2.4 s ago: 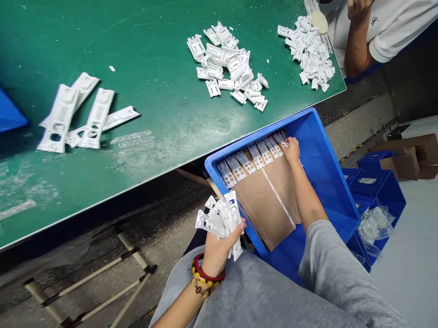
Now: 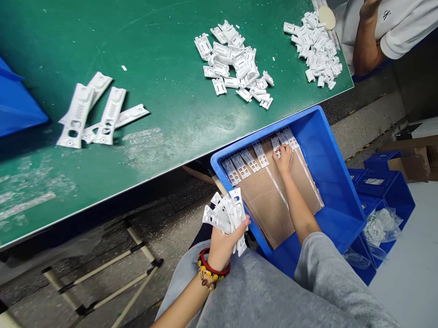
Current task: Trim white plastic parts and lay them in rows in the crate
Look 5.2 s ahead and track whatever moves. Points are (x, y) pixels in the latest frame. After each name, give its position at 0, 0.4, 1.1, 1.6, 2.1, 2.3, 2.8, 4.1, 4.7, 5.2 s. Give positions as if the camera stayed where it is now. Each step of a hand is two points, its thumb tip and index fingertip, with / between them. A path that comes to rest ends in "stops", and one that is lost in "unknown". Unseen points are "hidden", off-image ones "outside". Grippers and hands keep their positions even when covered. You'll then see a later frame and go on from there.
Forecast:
white slotted plastic strip: (231, 172) (231, 172) (231, 172) (231, 172) (231, 172) (231, 172) (231, 172) (229, 173) (229, 173) (240, 168)
white slotted plastic strip: (240, 166) (240, 166) (240, 166) (240, 166) (240, 166) (241, 166) (252, 160) (250, 165) stops
white slotted plastic strip: (250, 160) (250, 160) (250, 161) (259, 156) stops
white slotted plastic strip: (261, 155) (264, 153) (269, 153) stops
right hand: (275, 152)/(275, 152) (265, 158)/(265, 157) (250, 165)/(250, 165) (262, 160)/(260, 159) (262, 160)/(264, 157) (246, 168)/(248, 165) (253, 166)/(253, 164) (232, 177)/(231, 177) (231, 176)/(231, 178) (243, 167)/(243, 168)

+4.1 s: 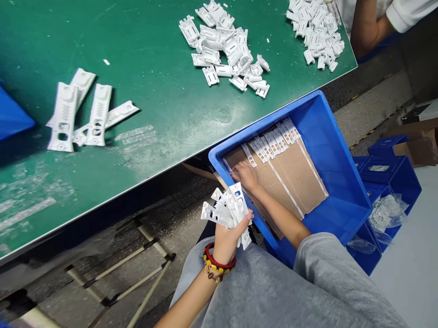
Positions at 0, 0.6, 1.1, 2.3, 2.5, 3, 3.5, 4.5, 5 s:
white slotted plastic strip: (229, 168) (229, 167) (240, 162) (238, 160) (235, 161) (236, 160) (242, 161) (237, 163) (237, 164)
left hand: (253, 214)/(247, 209) (251, 214)/(247, 208) (252, 215)/(247, 209) (249, 218)/(242, 212) (250, 219)/(244, 214) (248, 217)/(240, 211) (247, 217)/(240, 206) (247, 216)/(239, 207) (246, 215)/(237, 197)
right hand: (232, 171)/(232, 172) (231, 171)/(232, 173) (243, 161)/(244, 162) (239, 161)/(238, 163) (237, 164)/(237, 163) (240, 163)/(237, 163) (244, 168)/(239, 166) (242, 170)/(241, 170) (237, 208)/(241, 199)

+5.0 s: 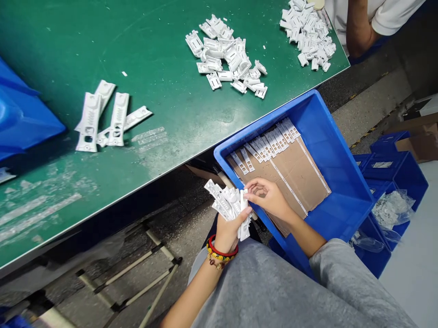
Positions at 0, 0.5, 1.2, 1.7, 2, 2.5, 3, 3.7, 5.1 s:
bunch of white plastic parts: (229, 202) (222, 200) (220, 207) (221, 207) (223, 206) (230, 204) (233, 210) (228, 210) (223, 215)
white slotted plastic strip: (247, 159) (247, 159) (247, 159) (247, 159) (247, 159) (247, 159) (247, 159) (247, 159) (265, 160)
white slotted plastic strip: (244, 202) (243, 199) (236, 167) stops
white slotted plastic strip: hidden hidden hidden hidden hidden (249, 212) (293, 197) (260, 184) (259, 188)
left hand: (250, 206)/(240, 192) (242, 201)/(236, 192) (239, 208)/(240, 205) (240, 209)/(240, 206) (243, 209)/(243, 206) (248, 208)/(242, 199) (252, 214)/(249, 208) (246, 215)/(242, 209) (242, 219)/(238, 213)
right hand: (241, 199)/(245, 192) (241, 188)/(244, 186) (233, 159)/(232, 156) (235, 169)/(234, 165) (241, 164)/(241, 159) (258, 160)/(264, 148) (286, 188)/(276, 186) (252, 187)/(251, 186) (247, 164)/(246, 161)

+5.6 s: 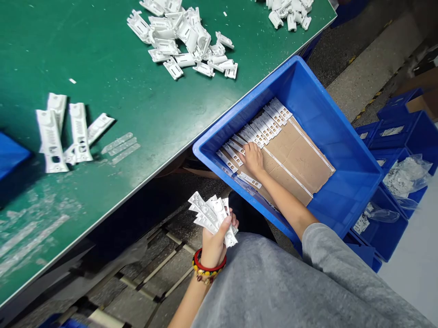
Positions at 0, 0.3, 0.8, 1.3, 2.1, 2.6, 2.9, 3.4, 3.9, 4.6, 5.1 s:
bunch of white plastic parts: (212, 214) (213, 214) (211, 215) (212, 213) (214, 212) (220, 212) (217, 216) (213, 214) (216, 213) (221, 210) (225, 209)
white slotted plastic strip: hidden hidden hidden (229, 220) (232, 218) (243, 219) (274, 184) (255, 177) (252, 174) (253, 179) (253, 179)
left hand: (232, 216)/(230, 210) (232, 216)/(230, 209) (231, 216)/(229, 210) (232, 213)/(228, 208) (233, 211)/(225, 204) (242, 213)/(233, 201) (238, 216)/(234, 211) stops
right hand: (240, 154)/(242, 151) (229, 163)/(232, 159) (232, 159)/(233, 158) (246, 174)/(247, 172) (249, 181)/(248, 178) (247, 202)/(245, 200) (277, 181)/(272, 180) (264, 184)/(257, 179) (252, 183)/(251, 178) (252, 192)/(246, 191) (266, 164)/(264, 163)

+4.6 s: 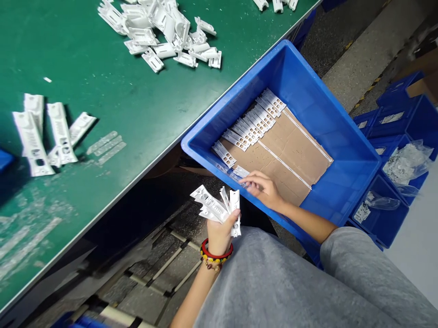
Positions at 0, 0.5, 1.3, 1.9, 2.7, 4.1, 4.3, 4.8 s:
white slotted plastic strip: hidden (265, 158) (250, 166) (247, 165) hidden (248, 166) stops
white slotted plastic strip: hidden hidden hidden hidden hidden (234, 208) (241, 205) (255, 161)
right hand: (245, 186)/(240, 185) (260, 158)/(258, 157) (249, 168)/(247, 164) (245, 179)/(244, 175) (230, 167)/(227, 163) (243, 180)/(240, 176) (244, 198)/(246, 188) (261, 162)/(262, 161)

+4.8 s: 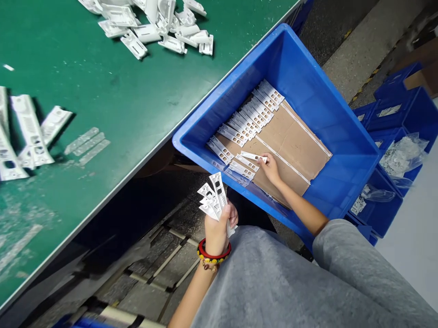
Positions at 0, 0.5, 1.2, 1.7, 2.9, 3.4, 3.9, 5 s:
bunch of white plastic parts: (214, 199) (216, 200) (216, 203) (219, 204) (222, 211) (202, 213) (211, 212) (217, 211)
white slotted plastic strip: (219, 190) (224, 193) (272, 154) (259, 154) stops
white slotted plastic strip: hidden hidden hidden hidden (232, 211) (255, 187) (261, 149) (259, 148)
left hand: (231, 204)/(229, 204) (231, 202)/(235, 207) (232, 204)/(233, 201) (232, 204)/(231, 198) (235, 216)/(235, 212) (219, 212)/(226, 207) (226, 211)/(230, 207) (227, 212)/(231, 206)
right hand: (259, 158)/(260, 157) (252, 163)/(251, 162) (274, 155)/(269, 155) (263, 164)/(262, 157) (237, 199)/(228, 186) (269, 180)/(260, 181) (264, 153)/(261, 152) (248, 165)/(246, 163)

